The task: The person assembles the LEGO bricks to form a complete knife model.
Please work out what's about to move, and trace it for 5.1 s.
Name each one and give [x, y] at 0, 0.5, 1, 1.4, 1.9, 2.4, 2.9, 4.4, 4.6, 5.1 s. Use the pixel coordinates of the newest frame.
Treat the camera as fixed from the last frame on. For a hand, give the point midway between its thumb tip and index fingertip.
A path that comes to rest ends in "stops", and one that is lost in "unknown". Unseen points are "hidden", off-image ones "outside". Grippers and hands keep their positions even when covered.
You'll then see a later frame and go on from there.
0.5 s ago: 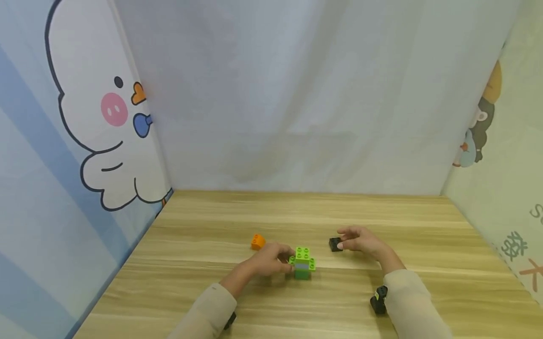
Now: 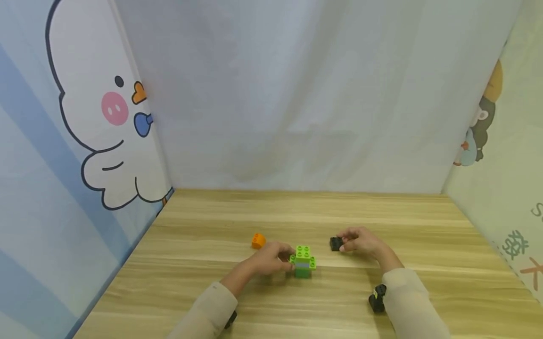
black LEGO brick: [336, 243] [335, 242] [336, 242] [334, 244] [330, 244] [323, 244] [316, 242] [305, 247] stops
right hand: [330, 238] [329, 236] [330, 237] [328, 237] [323, 238] [318, 238] [311, 238] [300, 244] stops

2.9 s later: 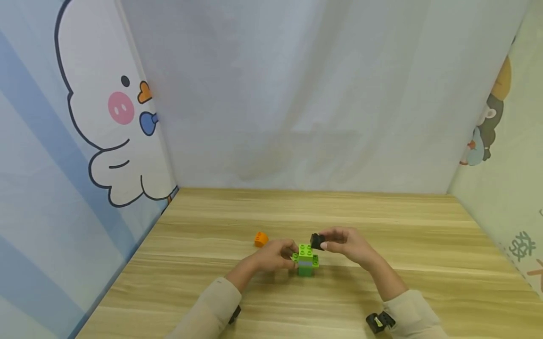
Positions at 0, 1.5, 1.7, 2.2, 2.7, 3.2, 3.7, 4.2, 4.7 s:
black LEGO brick: [317, 241] [307, 246] stops
right hand: [313, 236] [302, 242] [301, 243] [300, 243] [301, 246] [301, 245] [304, 245] [305, 255] [301, 257]

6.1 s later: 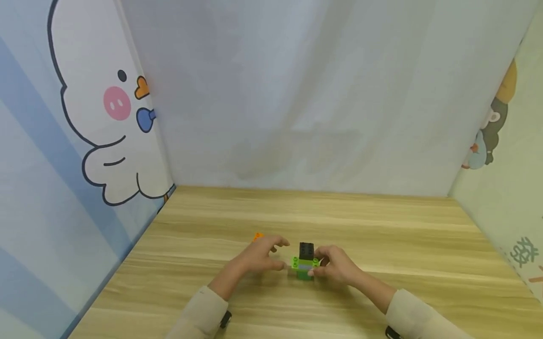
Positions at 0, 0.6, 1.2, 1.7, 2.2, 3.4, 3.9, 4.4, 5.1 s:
orange sloped LEGO brick: [259, 236] [259, 236] [259, 236] [259, 236] [260, 241] [261, 238] [269, 236] [278, 237] [288, 240]
left hand: [283, 249] [274, 244] [264, 241] [259, 236] [256, 235] [256, 234] [264, 232] [272, 234] [281, 237]

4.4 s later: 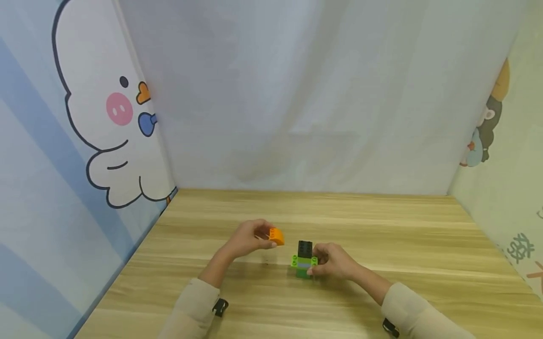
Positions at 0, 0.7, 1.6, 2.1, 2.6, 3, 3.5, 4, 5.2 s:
orange sloped LEGO brick: [277, 236] [286, 239] [297, 236] [303, 239] stops
left hand: [271, 233] [280, 237] [289, 230] [295, 233] [297, 234] [297, 236] [298, 237] [298, 240] [301, 236]

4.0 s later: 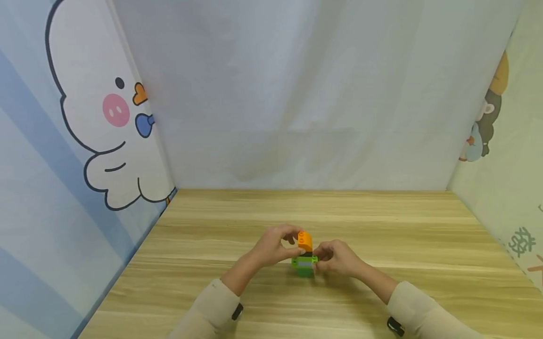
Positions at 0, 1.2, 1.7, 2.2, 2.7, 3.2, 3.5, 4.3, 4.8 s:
black LEGO brick: [306, 253] [306, 253] [306, 253] [306, 250] [304, 240] [304, 233] stops
orange sloped LEGO brick: [305, 241] [305, 241] [305, 240] [305, 238] [303, 228] [303, 222] stops
green and pale blue LEGO knife hilt: [305, 265] [305, 265] [305, 265] [305, 264] [303, 256] [303, 253] stops
left hand: [298, 239] [301, 235] [302, 235] [298, 230] [296, 225] stops
right hand: [307, 256] [306, 256] [307, 256] [306, 254] [303, 239] [305, 233] [304, 234] stops

